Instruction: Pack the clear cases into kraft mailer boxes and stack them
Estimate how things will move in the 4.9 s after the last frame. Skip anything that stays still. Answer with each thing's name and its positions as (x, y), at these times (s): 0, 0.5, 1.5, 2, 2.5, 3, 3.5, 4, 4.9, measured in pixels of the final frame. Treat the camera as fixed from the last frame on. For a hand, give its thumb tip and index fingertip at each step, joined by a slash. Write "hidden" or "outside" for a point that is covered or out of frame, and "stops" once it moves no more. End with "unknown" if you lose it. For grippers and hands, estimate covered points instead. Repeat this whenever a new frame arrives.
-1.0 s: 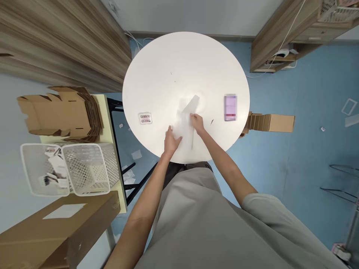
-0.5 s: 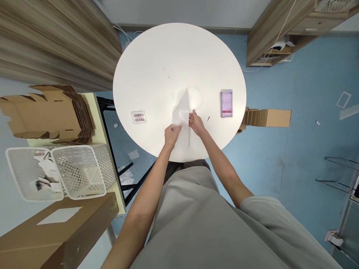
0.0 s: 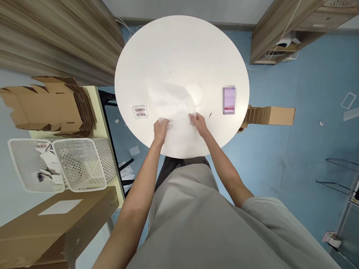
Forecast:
white translucent wrapping paper sheet: (176, 116) (181, 120) (180, 113) (180, 122) (180, 122) (180, 122) (180, 122) (184, 123) (177, 120)
small clear plastic case with dark pink contents: (140, 111) (140, 111) (140, 111) (140, 111) (141, 112) (143, 113) (173, 128) (180, 132) (171, 135)
right hand: (187, 112)/(192, 120) (192, 119)/(197, 123) (178, 117)/(181, 103) (179, 129)/(183, 114) (177, 129)/(184, 112) (181, 144)/(193, 129) (192, 156)/(203, 148) (197, 139)/(200, 139) (175, 139)/(174, 140)

